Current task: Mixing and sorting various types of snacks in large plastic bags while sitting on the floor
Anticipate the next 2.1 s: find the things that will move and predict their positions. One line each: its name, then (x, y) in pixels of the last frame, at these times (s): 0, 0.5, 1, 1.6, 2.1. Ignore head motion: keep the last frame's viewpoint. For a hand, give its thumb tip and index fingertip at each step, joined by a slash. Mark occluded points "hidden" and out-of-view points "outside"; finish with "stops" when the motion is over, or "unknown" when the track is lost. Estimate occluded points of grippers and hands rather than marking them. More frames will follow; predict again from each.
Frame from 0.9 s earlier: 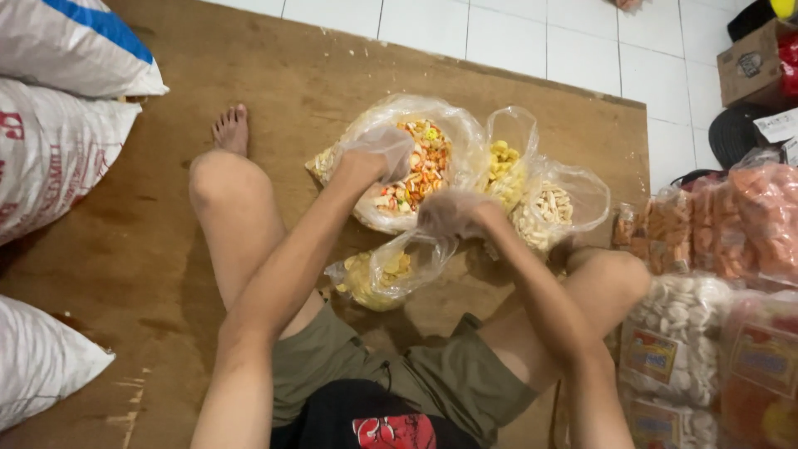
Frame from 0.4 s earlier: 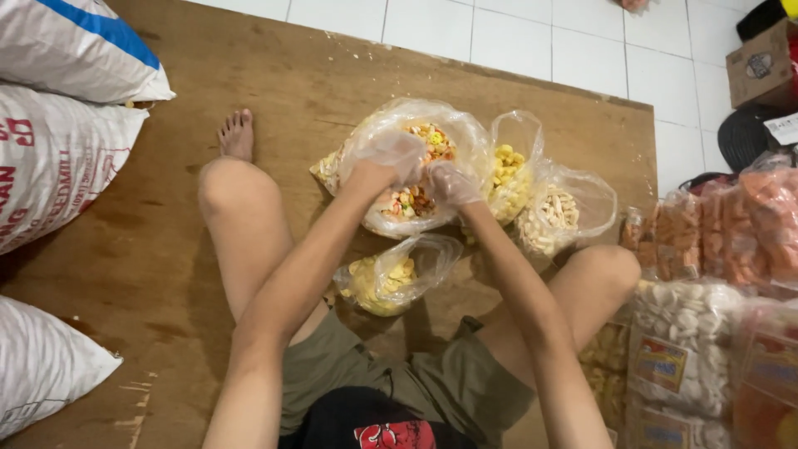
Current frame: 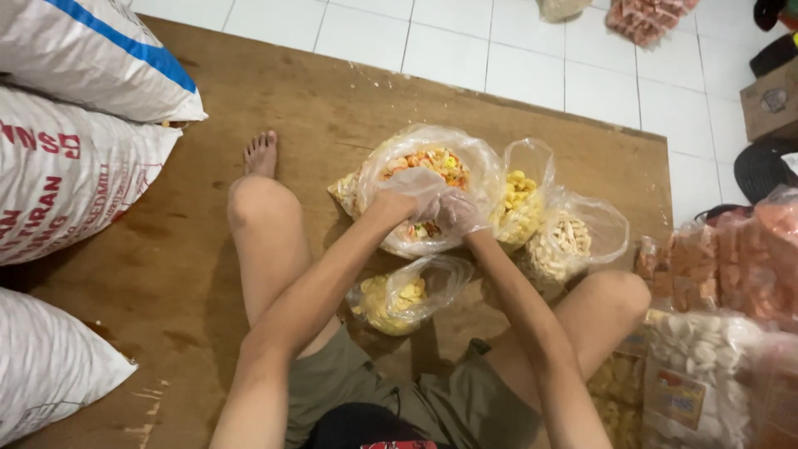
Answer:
left hand: (428, 204)/(418, 205) (432, 205)/(421, 203) (429, 214)/(419, 209) (426, 222)/(422, 213) (426, 221)/(419, 214)
right hand: (446, 191)/(450, 190) (451, 175)/(466, 173) (449, 227)/(457, 229) (424, 302)/(425, 301) (449, 224)/(456, 212)

